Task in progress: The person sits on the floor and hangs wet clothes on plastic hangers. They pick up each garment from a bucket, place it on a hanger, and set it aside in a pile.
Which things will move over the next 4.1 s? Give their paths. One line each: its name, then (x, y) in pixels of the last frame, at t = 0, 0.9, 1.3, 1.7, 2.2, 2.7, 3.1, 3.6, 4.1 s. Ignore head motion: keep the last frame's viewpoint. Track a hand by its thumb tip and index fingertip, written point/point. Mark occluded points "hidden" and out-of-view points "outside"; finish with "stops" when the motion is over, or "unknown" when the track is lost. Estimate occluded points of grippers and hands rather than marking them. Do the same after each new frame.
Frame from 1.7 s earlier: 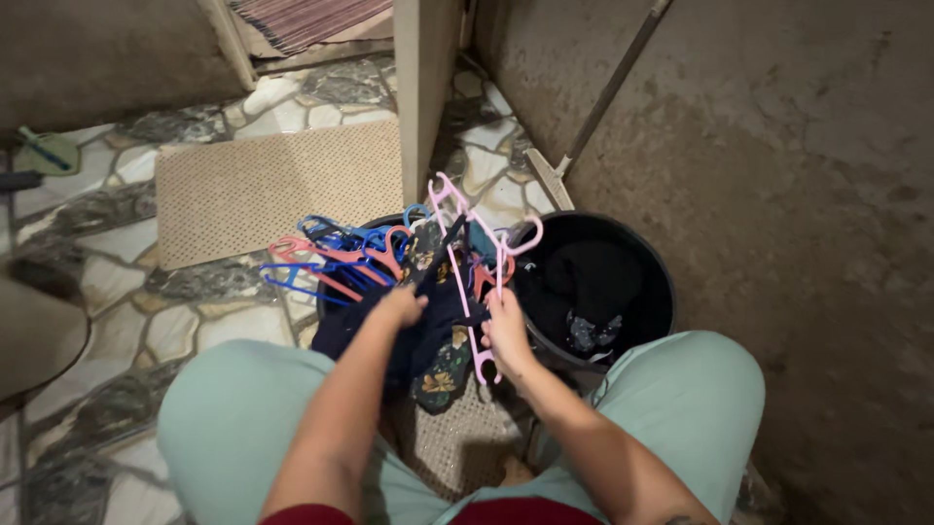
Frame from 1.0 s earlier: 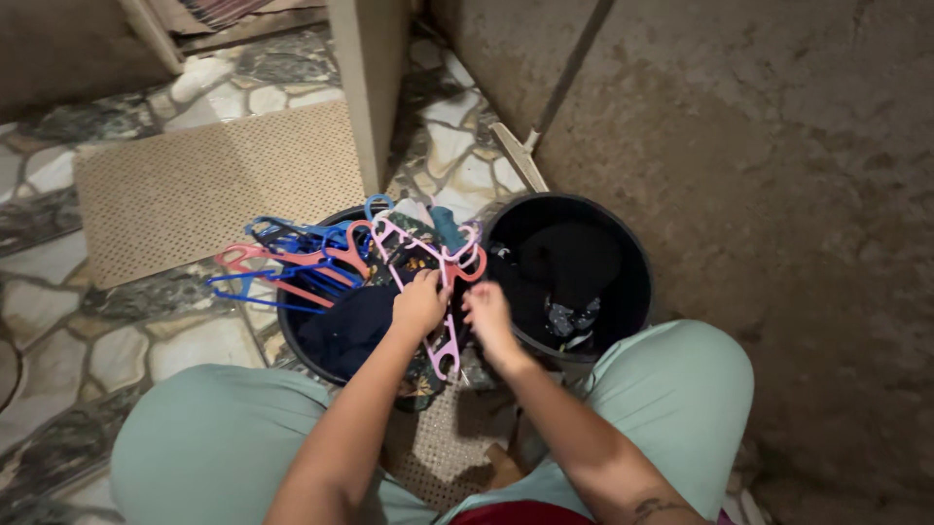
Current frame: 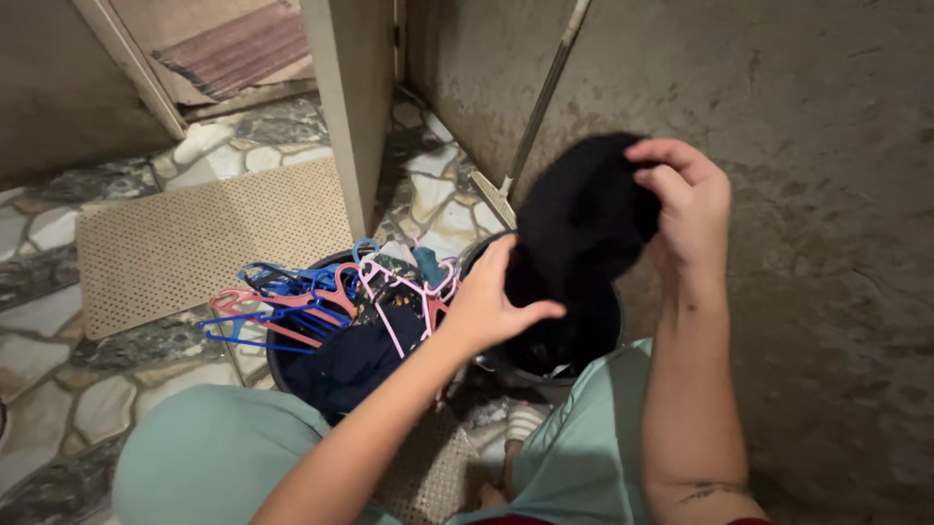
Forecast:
black strappy top: (584, 219) (387, 267) (379, 285) (324, 257) (356, 320) (322, 320) (367, 326) (358, 364) (325, 364)
left hand: (552, 300)/(518, 239) (105, 158)/(142, 161) (137, 186)/(147, 128) outside (316, 226)/(312, 205) (252, 81)/(282, 108) (150, 143)/(208, 176) (279, 278)/(281, 311) (270, 276)/(273, 292)
right hand: (645, 175)/(638, 155) (558, 137)/(533, 154) (505, 202)/(511, 172) (573, 106)/(547, 121) (293, 184)/(254, 190) (351, 218)/(352, 221) (408, 249)/(393, 246) (350, 304)/(352, 294) (313, 321)/(330, 310)

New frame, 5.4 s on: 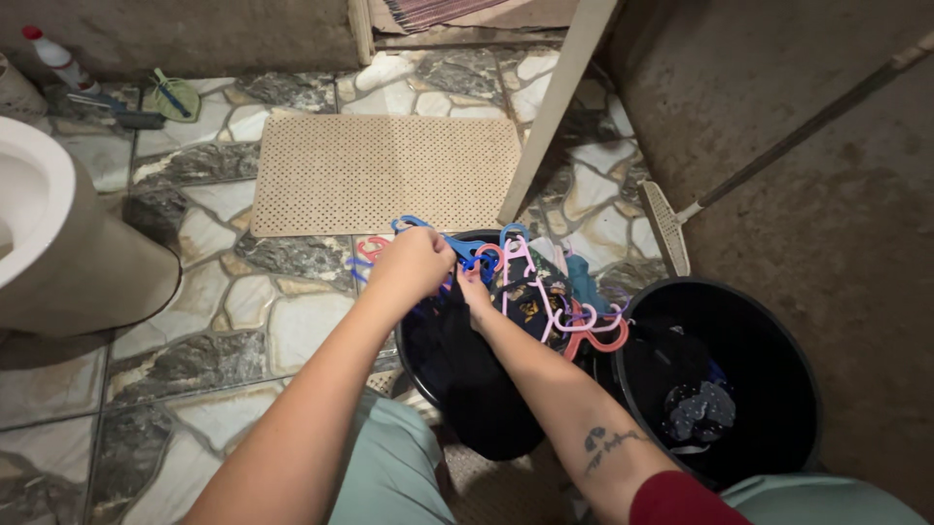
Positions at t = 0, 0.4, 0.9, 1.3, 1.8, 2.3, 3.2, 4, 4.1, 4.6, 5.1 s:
black strappy top: (474, 379) (490, 389) (497, 396) (514, 403) (536, 430) (500, 418) (486, 368) (471, 384) (473, 378) (513, 373) (535, 390)
blue plastic hanger: (470, 265) (505, 229) (602, 330) (642, 342) (634, 348) (642, 242) (591, 160) (625, 198) (596, 182) (503, 265) (566, 259)
left hand: (446, 255)/(440, 267) (477, 294)/(470, 306) (468, 231)/(478, 225) (506, 242)/(514, 234) (558, 301)/(569, 266) (534, 244)/(518, 238) (453, 204)/(449, 206) (494, 236)/(484, 239) (473, 228)/(468, 230) (401, 244)/(397, 235) (469, 248)/(459, 247)
right hand: (452, 266)/(451, 274) (517, 201)/(505, 211) (629, 315)/(614, 303) (681, 323)/(664, 316) (662, 329)/(647, 324) (503, 387)/(530, 384) (525, 302)/(531, 294) (461, 325)/(484, 332) (480, 321)/(492, 324) (701, 301)/(695, 277) (652, 314)/(647, 286)

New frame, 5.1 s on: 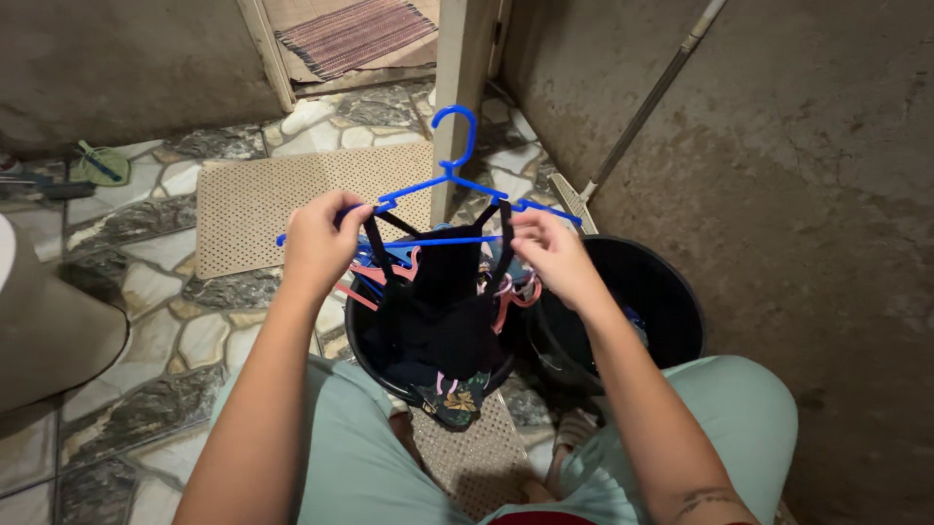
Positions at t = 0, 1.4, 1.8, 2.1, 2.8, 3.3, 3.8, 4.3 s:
black strappy top: (441, 309) (420, 313) (432, 323) (412, 327) (401, 320) (404, 319) (406, 315) (415, 319)
blue plastic hanger: (442, 204) (511, 251) (503, 295) (487, 302) (470, 315) (474, 316) (476, 313) (488, 282)
black shorts with white trim: hidden (586, 304) (586, 304) (586, 304) (586, 304) (578, 307) (594, 317) (679, 232)
left hand: (367, 207)/(361, 210) (415, 316)/(396, 283) (427, 293)/(429, 282) (434, 330)/(428, 319) (473, 325)/(468, 312) (479, 315)/(471, 301) (483, 312)/(475, 298) (634, 306)/(607, 233)
right hand: (513, 234)/(509, 216) (532, 272)/(525, 280) (513, 298)/(504, 302) (501, 308)/(496, 308) (547, 311)/(545, 302) (567, 301)/(576, 293) (591, 299)/(603, 289) (730, 153)/(760, 154)

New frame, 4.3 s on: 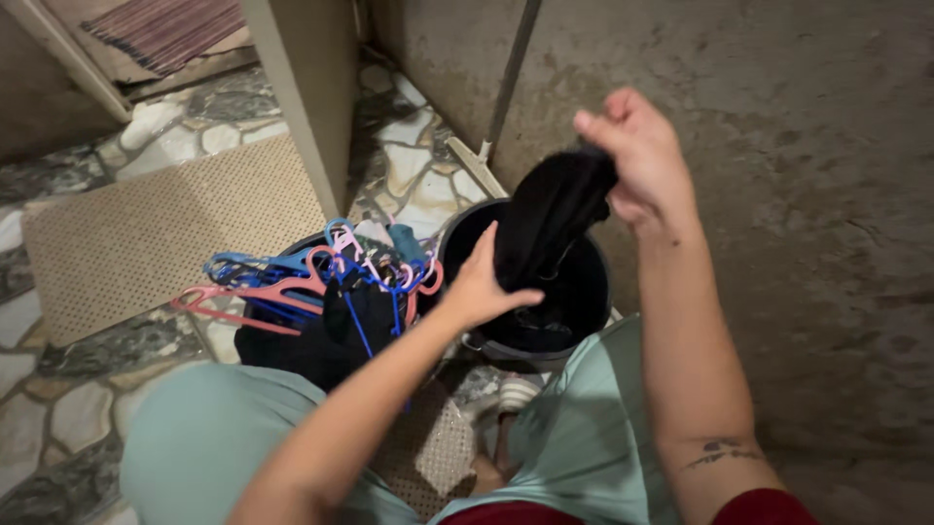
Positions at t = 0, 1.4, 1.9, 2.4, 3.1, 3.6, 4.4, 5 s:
blue plastic hanger: (376, 306) (356, 320) (341, 295) (349, 304) (360, 332) (413, 351) stops
black shorts with white trim: (552, 216) (508, 300) (508, 300) (508, 300) (508, 300) (508, 300) (507, 297) (564, 267)
bunch of plastic hangers: (260, 287) (260, 287) (232, 294) (242, 317) (191, 252) (386, 220) (466, 233) (469, 227)
coral red plastic hanger: (263, 298) (263, 298) (263, 298) (238, 312) (198, 250) (379, 214) (475, 229) (485, 221)
left hand: (533, 294)/(491, 223) (294, 263)/(291, 256) (289, 315)/(288, 263) (266, 324)/(270, 303) (211, 238)/(212, 236) (357, 257)/(344, 241) (435, 227)/(430, 226) (468, 236)/(454, 220)
right hand: (584, 121)/(612, 117) (357, 289)/(354, 280) (334, 343)/(325, 321) (342, 337)/(334, 321) (337, 331)/(334, 313) (466, 253)/(462, 246) (521, 321)/(529, 300) (590, 204)/(593, 204)

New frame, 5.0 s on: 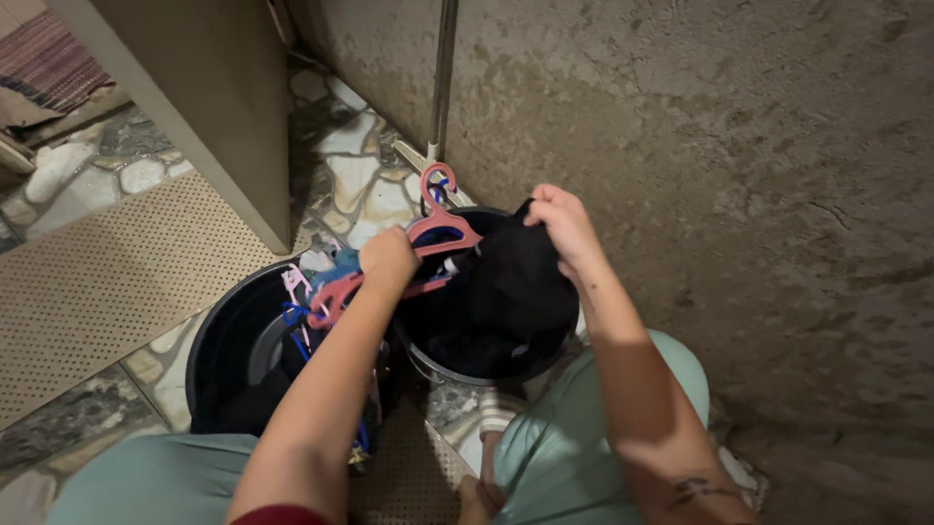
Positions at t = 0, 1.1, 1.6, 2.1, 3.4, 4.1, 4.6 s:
black shorts with white trim: (514, 284) (447, 274) (357, 207) (239, 233) (518, 275) (400, 258) (376, 305)
bunch of plastic hangers: (401, 260) (385, 458) stops
coral red plastic hanger: (423, 245) (400, 351) stops
left hand: (413, 258)/(397, 241) (410, 147)/(422, 172) (218, 93)/(270, 115) outside/(82, 164) (508, 350)/(472, 273) (377, 194)/(390, 187) (309, 259)/(258, 237)
right hand: (533, 214)/(536, 213) (507, 232)/(515, 213) (456, 250)/(446, 226) (398, 360)/(378, 311) (557, 192)/(546, 200) (439, 296)/(433, 226) (450, 222)/(439, 216)

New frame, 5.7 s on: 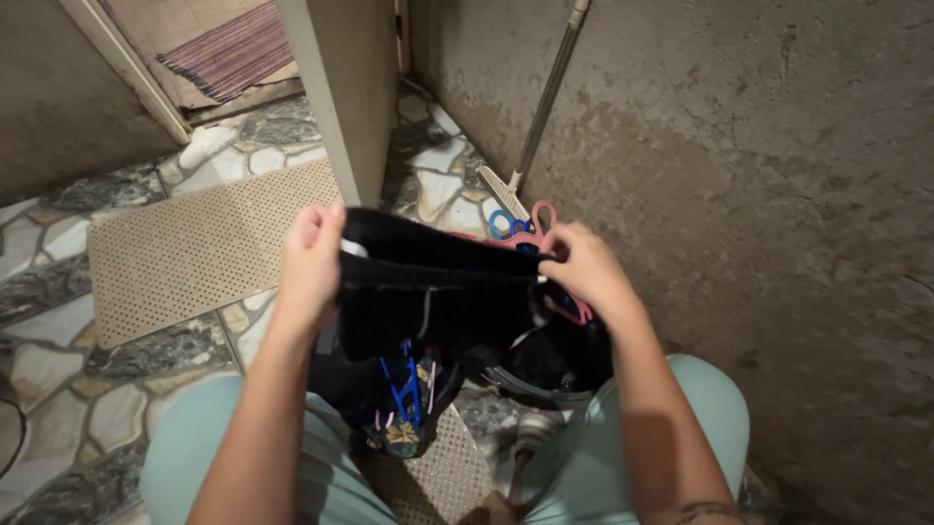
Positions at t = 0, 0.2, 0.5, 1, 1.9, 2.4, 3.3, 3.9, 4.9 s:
black shorts with white trim: (438, 289) (429, 313) (429, 317) (432, 324) (380, 324) (347, 324) (241, 312) (310, 323) (306, 327)
coral red plastic hanger: (533, 245) (533, 245) (510, 256) (505, 258) (371, 290) (304, 279) (301, 328) (392, 247) (274, 288)
left hand: (341, 208)/(349, 225) (362, 230)/(352, 240) (373, 233)/(362, 244) (375, 237)/(365, 249) (331, 228)/(344, 233) (276, 226)/(275, 215) (328, 277)/(320, 226) (322, 244)/(305, 219) (232, 283)/(243, 261)
right hand: (536, 273)/(544, 252) (544, 245)/(543, 241) (530, 264)/(561, 240) (532, 272)/(536, 259) (463, 257)/(456, 214) (431, 280)/(420, 256) (428, 291)/(418, 285) (387, 330)/(400, 286) (424, 302)/(428, 292)

